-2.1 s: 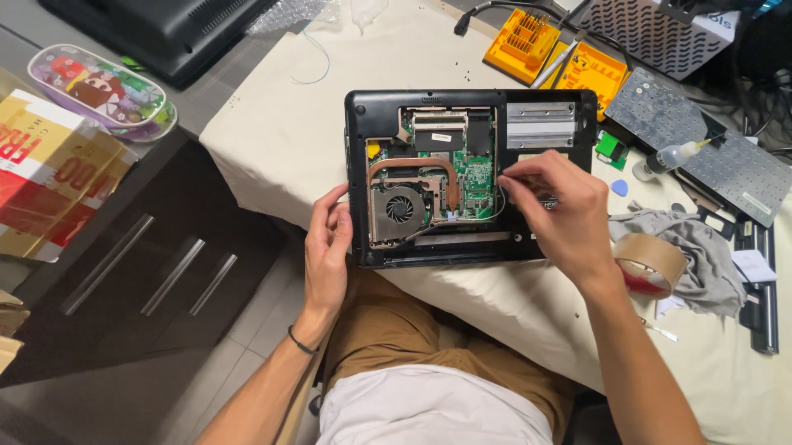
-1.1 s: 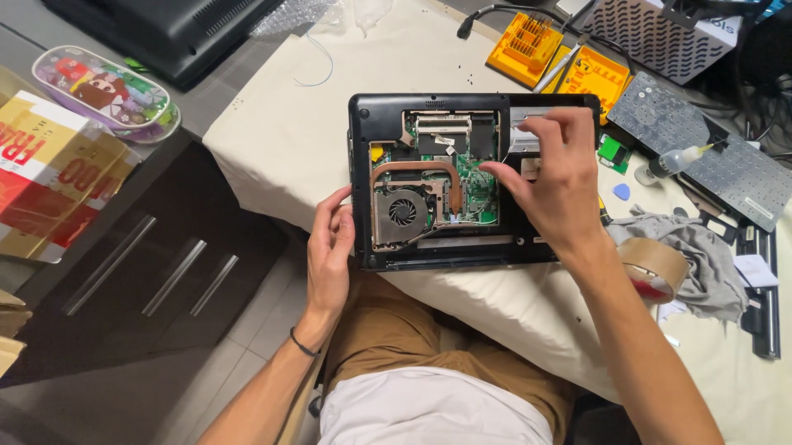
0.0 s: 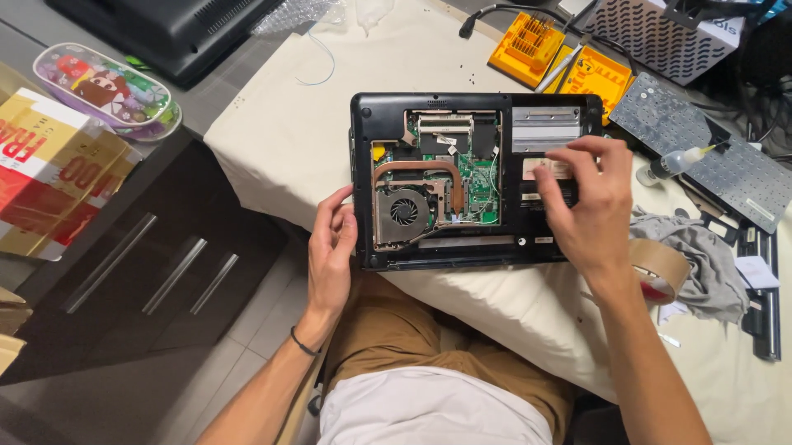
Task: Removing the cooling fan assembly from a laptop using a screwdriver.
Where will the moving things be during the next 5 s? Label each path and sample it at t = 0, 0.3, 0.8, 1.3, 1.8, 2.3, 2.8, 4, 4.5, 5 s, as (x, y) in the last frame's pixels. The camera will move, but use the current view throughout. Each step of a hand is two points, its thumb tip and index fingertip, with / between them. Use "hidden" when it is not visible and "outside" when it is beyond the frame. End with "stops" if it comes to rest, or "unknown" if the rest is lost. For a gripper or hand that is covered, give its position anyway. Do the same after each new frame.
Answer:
right hand: (542, 166)/(553, 157) (571, 190)/(600, 161) (563, 215)/(598, 179) (585, 194)/(589, 182) (592, 189)/(591, 193) (594, 189)/(593, 195) (596, 182)/(592, 193) (583, 191)/(592, 196) (581, 188)/(602, 206) (585, 191)/(591, 203)

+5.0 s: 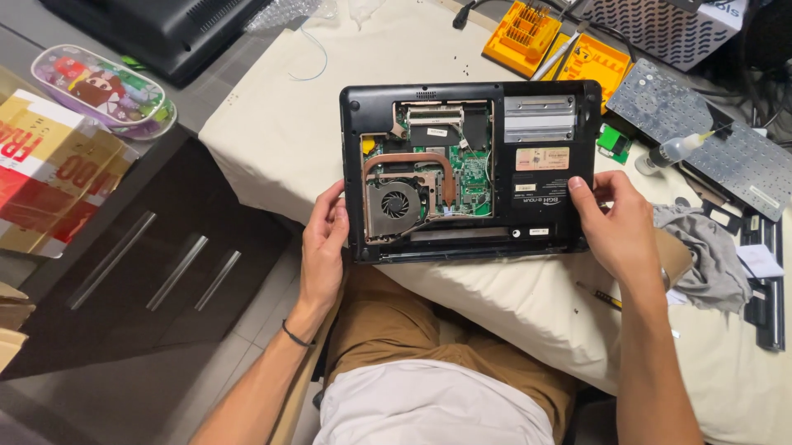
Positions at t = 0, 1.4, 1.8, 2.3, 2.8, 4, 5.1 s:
left hand: (343, 209)/(345, 182) (344, 209)/(347, 183) (368, 158)/(343, 127) (363, 147)/(350, 129) (363, 147)/(343, 130) (369, 150)/(338, 128) (369, 155)/(342, 127)

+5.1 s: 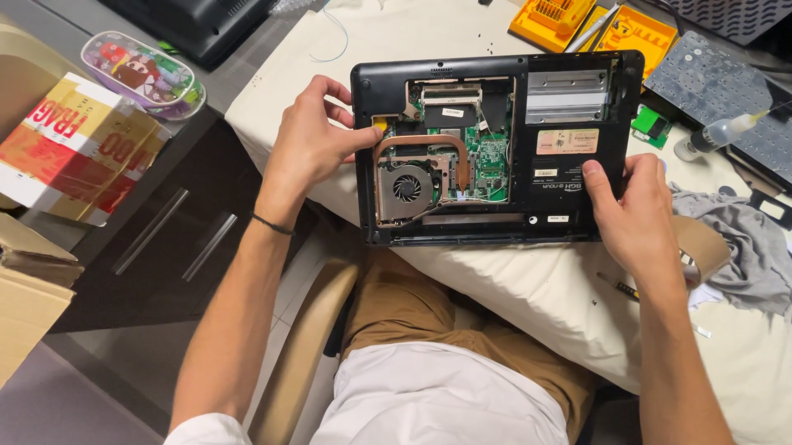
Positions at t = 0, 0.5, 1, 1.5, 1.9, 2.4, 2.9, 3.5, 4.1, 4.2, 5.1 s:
left hand: (377, 134)/(352, 106) (365, 156)/(355, 134) (385, 152)/(350, 151) (384, 157)/(347, 157) (384, 157)/(347, 155) (384, 139)/(348, 138) (373, 180)/(350, 173) (377, 183)/(347, 195) stops
right hand: (595, 165)/(618, 182) (587, 167)/(615, 181) (582, 170)/(611, 183) (582, 169)/(613, 181) (583, 167)/(612, 183) (578, 168)/(608, 188) (575, 170)/(606, 183) (574, 174)/(601, 181) (567, 177)/(602, 187) (567, 177)/(602, 186) (609, 155)/(607, 173)

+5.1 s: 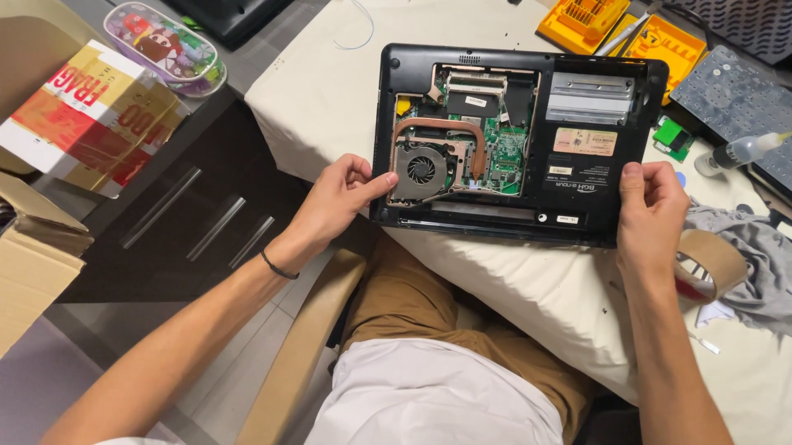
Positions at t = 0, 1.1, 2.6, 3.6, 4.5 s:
left hand: (395, 176)/(367, 183) (396, 175)/(370, 184) (383, 190)/(372, 166) (414, 227)/(375, 167) (416, 231)/(380, 176)
right hand: (633, 164)/(629, 182) (633, 161)/(634, 184) (630, 168)/(628, 182) (635, 171)/(648, 171) (636, 172)/(646, 173)

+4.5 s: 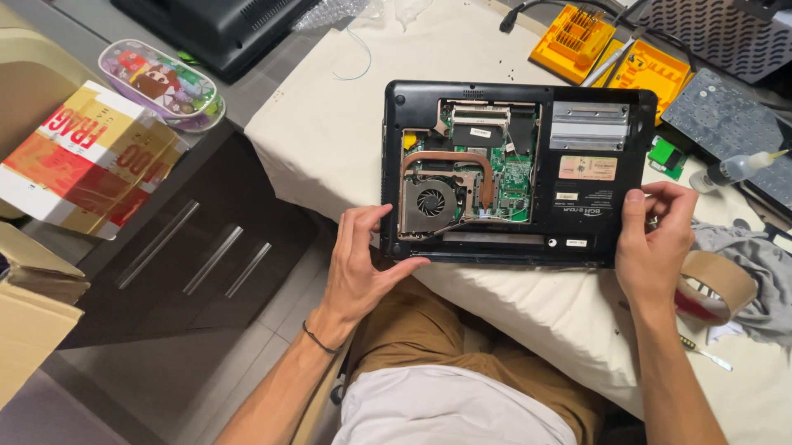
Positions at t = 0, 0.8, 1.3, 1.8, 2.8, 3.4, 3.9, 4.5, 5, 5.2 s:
black laptop with exposed fan and motherboard: (516, 174) (516, 181) (517, 179) (519, 180) (509, 186) (515, 192) (509, 185) stops
yellow and black screwdriver: hidden hidden hidden (653, 209) (653, 209) (666, 193) (540, 195) (485, 185) (479, 179) (475, 179)
right hand: (640, 192)/(649, 192) (636, 197)/(653, 192) (628, 200)/(659, 190) (631, 201)/(656, 196) (742, 285)/(739, 279) (663, 203)/(683, 205) (554, 201)/(559, 190) (496, 192)/(503, 182) (489, 185)/(498, 178) (481, 178)/(503, 180)

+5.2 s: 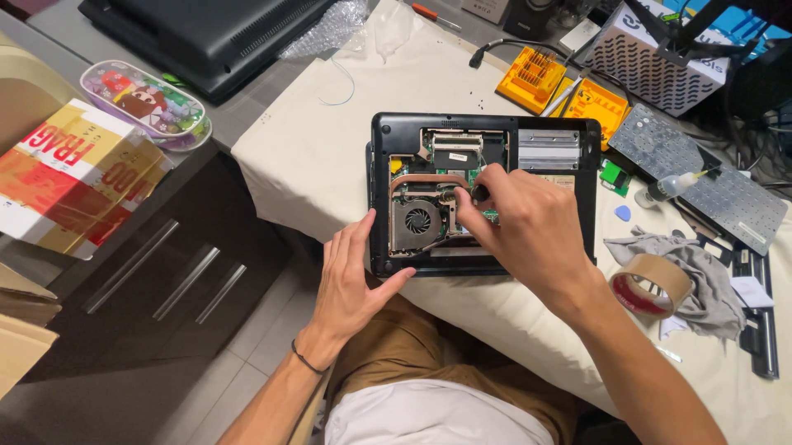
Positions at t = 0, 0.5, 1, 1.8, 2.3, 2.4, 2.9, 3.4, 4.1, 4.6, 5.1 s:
left hand: (412, 272)/(373, 211) (410, 269)/(373, 212) (415, 249)/(396, 206) (442, 203)/(451, 184) (452, 196)/(461, 188) (455, 196)/(459, 191) (464, 200)/(457, 185) (424, 199)/(424, 174) (423, 197)/(421, 185) (418, 201)/(420, 195) (391, 197)/(393, 191)
right hand: (462, 191)/(481, 193) (509, 212)/(459, 199) (448, 200)/(453, 177) (458, 200)/(467, 180) (461, 195)/(478, 187) (466, 192)/(480, 184) (466, 191)/(471, 179) (481, 202)/(489, 195) (479, 198)/(500, 190) (483, 200)/(511, 193) (465, 200)/(490, 187)

